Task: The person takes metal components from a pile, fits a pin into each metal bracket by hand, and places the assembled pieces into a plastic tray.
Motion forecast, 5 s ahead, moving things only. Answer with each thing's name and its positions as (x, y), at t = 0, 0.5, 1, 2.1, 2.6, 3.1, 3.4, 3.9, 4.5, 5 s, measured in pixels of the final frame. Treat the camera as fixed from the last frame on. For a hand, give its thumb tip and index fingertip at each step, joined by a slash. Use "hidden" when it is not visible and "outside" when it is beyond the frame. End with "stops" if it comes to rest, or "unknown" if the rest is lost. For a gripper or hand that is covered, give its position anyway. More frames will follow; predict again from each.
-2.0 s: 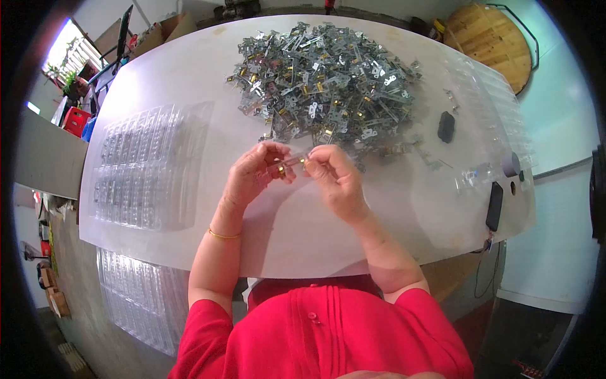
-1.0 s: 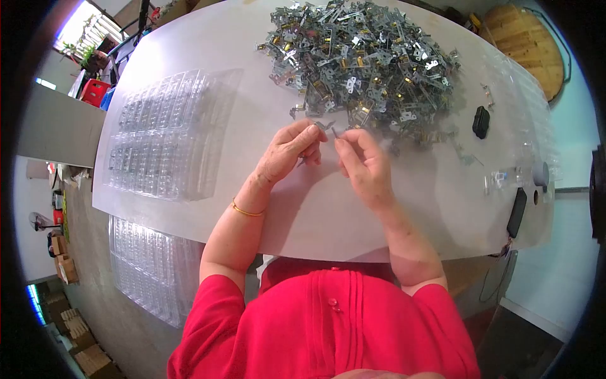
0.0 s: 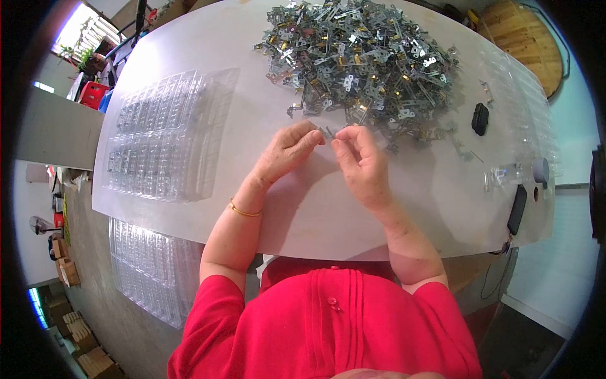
metal bracket with brass contact: (319, 134) (331, 142) (318, 129) (335, 153) (330, 130) (336, 139) (326, 129) stops
thin metal pin: (330, 133) (339, 131) (333, 129) (336, 136) (338, 126) (354, 119) (347, 123) (334, 130) (331, 142) hidden
left hand: (320, 132)/(320, 143) (333, 150)/(326, 153) (307, 122)/(317, 140) (331, 152)/(329, 162) (328, 140)/(323, 142) (322, 156)/(341, 138) (321, 146)/(331, 117) (325, 145)/(328, 114) (330, 151)/(334, 118) (320, 149)/(327, 121)
right hand: (336, 143)/(340, 137) (342, 139)/(343, 137) (338, 141)/(338, 140) (341, 141)/(337, 143) (341, 137)/(339, 135) (356, 127)/(354, 127) (356, 128)/(358, 126) (346, 138)/(345, 131) (340, 143)/(342, 139) (352, 133)/(349, 131)

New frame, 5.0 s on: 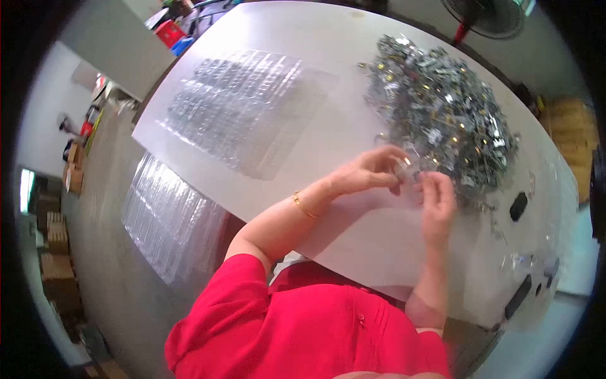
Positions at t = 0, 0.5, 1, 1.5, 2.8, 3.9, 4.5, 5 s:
metal bracket with brass contact: (405, 169) (411, 188) (416, 180) (364, 99) (204, 110) hidden hidden hidden
thin metal pin: hidden hidden hidden hidden (352, 201) (351, 210) stops
left hand: (397, 183)/(410, 161) (396, 200)/(411, 189) (403, 188)/(400, 178) (345, 116)/(341, 107) (200, 119)/(199, 119) (368, 135)/(367, 132) (420, 169)/(432, 166) (412, 170)/(423, 165)
right hand: (425, 180)/(423, 177) (432, 177)/(427, 175) (432, 178)/(428, 173) (409, 183)/(405, 180) (361, 204)/(366, 202) (363, 214)/(365, 211) stops

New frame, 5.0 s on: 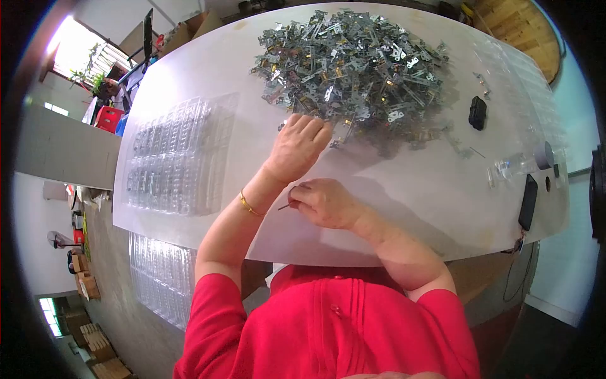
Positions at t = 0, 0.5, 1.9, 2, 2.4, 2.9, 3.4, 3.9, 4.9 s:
thin metal pin: (283, 207) (284, 208) (332, 129) (330, 131) (335, 130) (318, 141) (317, 143) (326, 138) (319, 142)
metal bracket with brass contact: (332, 126) (333, 129) (321, 150) (329, 150) (312, 140) (309, 140) (314, 143) (323, 153) (306, 143)
left hand: (321, 140)/(328, 130) (315, 128)/(321, 123) (324, 155)/(321, 135) (332, 159)/(331, 138) (304, 137)/(318, 138) (301, 137)/(314, 141) (312, 146)/(315, 141) (319, 155)/(322, 149) (301, 143)/(313, 143)
right hand: (298, 204)/(298, 202) (296, 206)/(297, 202) (339, 136)/(336, 135) (337, 137)/(336, 136) (342, 134)/(341, 136) (327, 147)/(329, 146) (324, 148)/(326, 144) (327, 146)/(330, 142) (326, 149)/(327, 148)

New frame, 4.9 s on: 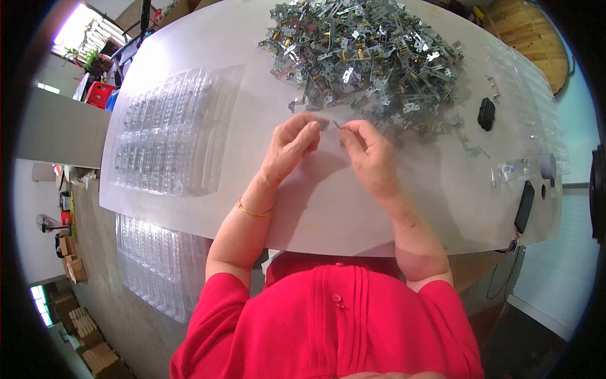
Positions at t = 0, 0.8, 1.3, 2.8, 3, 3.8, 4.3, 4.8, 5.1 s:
metal bracket with brass contact: (322, 124) (344, 149) (324, 142) (323, 129) (322, 125) (321, 125) (319, 125) (328, 133) (339, 142)
left hand: (318, 123)/(328, 125) (339, 148)/(342, 146) (319, 126)/(335, 142) (317, 124)/(325, 138) (317, 126)/(322, 138) (312, 119)/(320, 137) (308, 117)/(318, 137) (320, 131)/(324, 146) (331, 140)/(331, 151)
right hand: (344, 132)/(344, 131) (346, 133)/(346, 133) (335, 148)/(337, 142) (341, 136)/(342, 136) (341, 135)/(344, 132) (347, 129)/(349, 128) (341, 134)/(343, 133) (345, 133)/(344, 131) (348, 135)/(339, 133)

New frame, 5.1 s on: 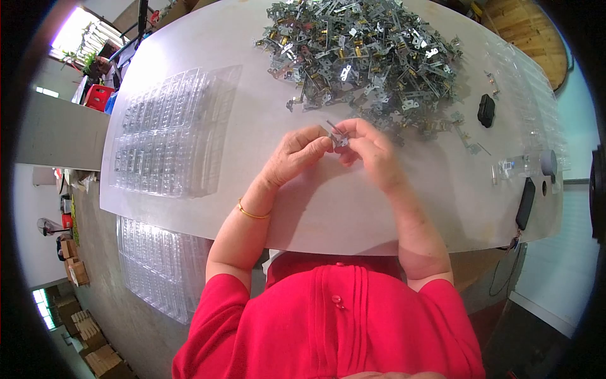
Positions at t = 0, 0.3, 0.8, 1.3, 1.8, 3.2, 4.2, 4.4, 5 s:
metal bracket with brass contact: (338, 140) (342, 149) (331, 143) (339, 145) (327, 125) (331, 128) (328, 128) (333, 134) (336, 134)
left hand: (329, 138)/(330, 149) (339, 154)/(337, 158) (336, 148)/(334, 145) (330, 165)/(350, 142) (327, 145)/(331, 111) (335, 152)/(332, 116) (317, 143)/(325, 116) (328, 156)/(339, 132) (330, 147)/(324, 136)
right hand: (347, 133)/(338, 131) (343, 132)/(342, 131) (344, 128)/(344, 131) (357, 117)/(354, 119) (351, 125)/(348, 117) (341, 138)/(345, 135) (349, 122)/(347, 123) stops

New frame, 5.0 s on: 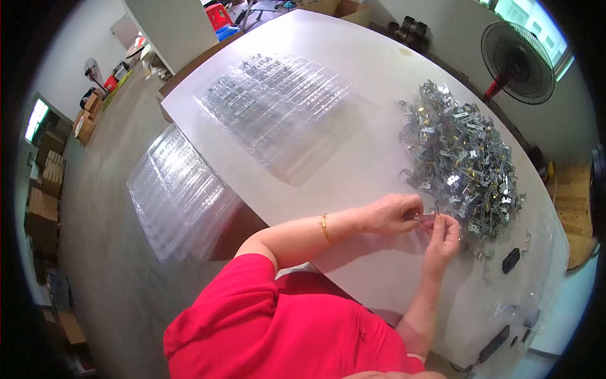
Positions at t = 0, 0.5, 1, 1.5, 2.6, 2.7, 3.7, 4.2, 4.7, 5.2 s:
metal bracket with brass contact: (425, 218) (423, 187) (342, 74) (285, 67) (283, 66) hidden hidden hidden hidden hidden
left hand: (416, 224)/(417, 213) (421, 196)/(420, 185) (333, 81)/(332, 78) (284, 72)/(279, 71) (280, 68)/(276, 69) (270, 65)/(267, 67) (244, 104)/(237, 110) (247, 101)/(239, 109) (318, 101)/(305, 104) (432, 219)/(425, 211)
right hand: (440, 218)/(436, 217) (444, 220)/(441, 218) (388, 226)/(391, 227) (386, 227)/(391, 226) (386, 226)/(391, 226) (386, 227)/(390, 226) (387, 227)/(390, 226) (387, 227)/(390, 227) (393, 227)/(396, 226) (384, 234)/(385, 230)

